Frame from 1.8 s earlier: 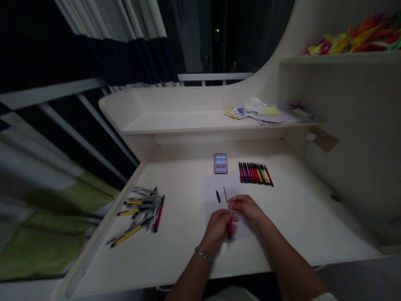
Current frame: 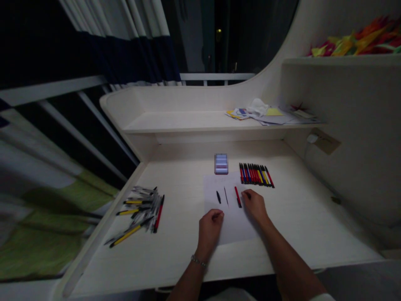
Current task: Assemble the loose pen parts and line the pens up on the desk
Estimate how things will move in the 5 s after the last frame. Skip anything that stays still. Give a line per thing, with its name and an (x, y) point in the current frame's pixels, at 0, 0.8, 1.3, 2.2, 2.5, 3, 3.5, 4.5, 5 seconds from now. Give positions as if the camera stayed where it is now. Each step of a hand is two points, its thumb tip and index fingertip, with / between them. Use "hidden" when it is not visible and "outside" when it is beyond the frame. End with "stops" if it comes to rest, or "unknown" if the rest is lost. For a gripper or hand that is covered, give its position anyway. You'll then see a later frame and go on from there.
red pen barrel: (237, 197) (238, 195) (236, 198) (222, 215) (223, 212) (224, 214) (221, 215) stops
right hand: (244, 194)/(241, 195) (238, 197)/(242, 200) (235, 201)/(236, 205) (234, 197)/(232, 198) (227, 194)/(225, 194) (226, 202)/(224, 202) (225, 194)/(227, 194) (225, 195)/(225, 195) (223, 203)/(223, 204)

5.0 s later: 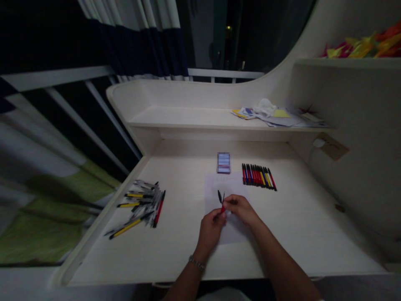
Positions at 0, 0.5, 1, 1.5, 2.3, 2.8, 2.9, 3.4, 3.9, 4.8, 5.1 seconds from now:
thin ink refill: (223, 201) (217, 198) (215, 199) (217, 199) (225, 200) (225, 201) (225, 201) (221, 200) (217, 200) (226, 201) hidden
black pen grip tip: (219, 196) (219, 196) (219, 196) (219, 196) (219, 196) (219, 196) (219, 196) (219, 196) (218, 193) (229, 190) (227, 199)
left hand: (226, 214)/(228, 213) (221, 213)/(221, 211) (220, 213)/(220, 211) (222, 214)/(221, 211) (228, 217)/(228, 213) (228, 216)/(228, 214) (228, 217)/(228, 214) (225, 215)/(225, 213) (222, 215)/(222, 214) (228, 218)/(228, 214) (228, 216)/(229, 213)
right hand: (224, 203)/(224, 203) (223, 193)/(220, 193) (219, 193)/(219, 192) (224, 193)/(222, 193) (227, 187)/(226, 186) (227, 188)/(226, 187) (227, 188)/(227, 187) (223, 197)/(223, 195) (219, 195)/(220, 195) (230, 184)/(230, 178) (226, 192)/(226, 186)

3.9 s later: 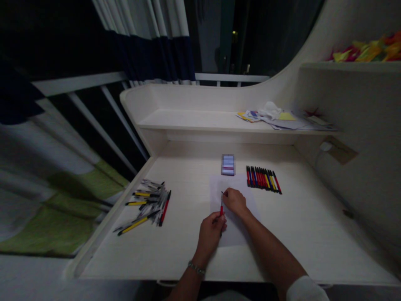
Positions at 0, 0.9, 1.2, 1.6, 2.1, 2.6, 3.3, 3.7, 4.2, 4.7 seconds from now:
red pen barrel: (221, 217) (228, 217) (227, 217) (230, 218) (232, 221) (233, 220) (233, 221) (233, 221) (233, 221) (230, 204)
thin ink refill: (222, 201) (230, 202) hidden hidden hidden hidden hidden hidden hidden hidden
black pen grip tip: (223, 194) (234, 190) (232, 199) (234, 202) (237, 204) (236, 201) (236, 202) (237, 202) (238, 204) (229, 191)
left hand: (226, 216)/(226, 216) (232, 219)/(232, 216) (232, 217)/(233, 214) (234, 217)/(235, 216) (239, 219)/(236, 221) (239, 218)/(237, 220) (239, 218)/(238, 220) (239, 219)/(237, 221) (240, 221)/(237, 225) (234, 206)/(236, 206)
right hand: (224, 196)/(224, 197) (234, 185)/(234, 180) (231, 194)/(230, 187) (232, 196)/(231, 192) (230, 196)/(231, 197) (234, 197)/(232, 200) (232, 198)/(232, 201) (232, 199)/(232, 203) (231, 199)/(233, 205) (234, 217)/(235, 217)

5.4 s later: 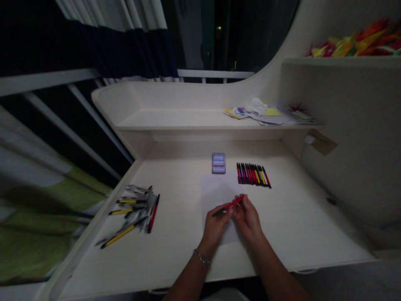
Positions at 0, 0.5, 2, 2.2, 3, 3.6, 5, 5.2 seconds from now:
red pen barrel: (231, 205) (248, 198) (230, 183) (229, 184) (226, 184) (245, 192) (274, 179) (272, 178)
black pen grip tip: (219, 212) (239, 209) (218, 183) (218, 184) (216, 186) (234, 203) (271, 171) (269, 171)
left hand: (233, 210)/(232, 206) (223, 216)/(223, 212) (216, 206)/(218, 200) (216, 206)/(218, 199) (216, 206)/(218, 199) (216, 206)/(217, 199) (241, 214)/(239, 208) (238, 218)/(236, 212)
right hand: (245, 196)/(242, 197) (256, 183)/(252, 189) (224, 178)/(224, 182) (219, 181)/(220, 184) (218, 183)/(218, 186) (256, 178)/(244, 186) (276, 186)/(274, 185) (275, 182)/(274, 182)

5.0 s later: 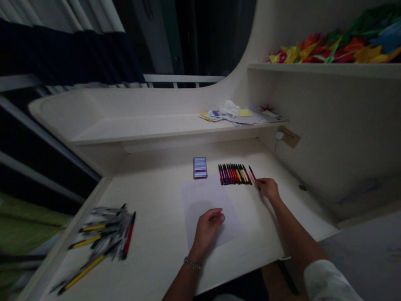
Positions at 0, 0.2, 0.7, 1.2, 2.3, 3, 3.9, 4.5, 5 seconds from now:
red pen: (129, 235) (129, 235) (129, 235) (129, 235) (133, 231) (203, 209) (207, 211) (211, 210) (209, 222)
black pen grip tip: (133, 218) (133, 218) (133, 218) (133, 218) (137, 220) (203, 199) (204, 199) (205, 198) (203, 203)
left hand: (225, 217)/(223, 211) (222, 222)/(221, 216) (220, 224)/(219, 219) (216, 225)/(215, 220) (136, 232)/(132, 238) (204, 208)/(204, 207) (201, 218)/(203, 222) (201, 218)/(203, 221) (210, 215)/(211, 218)
right hand: (256, 183)/(255, 182) (255, 179)/(254, 179) (252, 178)/(252, 178) (252, 177)/(252, 178) (219, 210)/(217, 205) (218, 209)/(215, 204) (218, 209)/(216, 205) (204, 199)/(208, 199) (203, 201)/(202, 203)

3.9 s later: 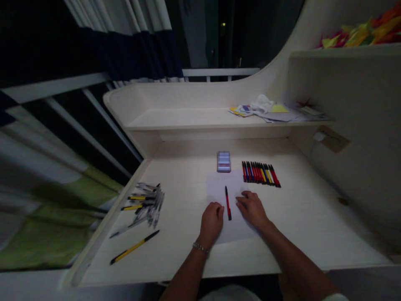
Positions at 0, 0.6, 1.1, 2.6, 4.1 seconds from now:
red pen: (228, 203) (233, 203) (232, 213) (231, 222) (226, 228)
black pen grip tip: (226, 191) (226, 190) (226, 194) (230, 199) (228, 191)
left hand: (223, 208)/(224, 212) (223, 208)/(224, 212) (232, 207)/(232, 210) (233, 210)/(235, 211) (229, 215)/(229, 212)
right hand: (239, 204)/(237, 199) (226, 191)/(230, 192) (227, 193)/(225, 194) (229, 193)/(228, 195) (227, 184)/(225, 183)

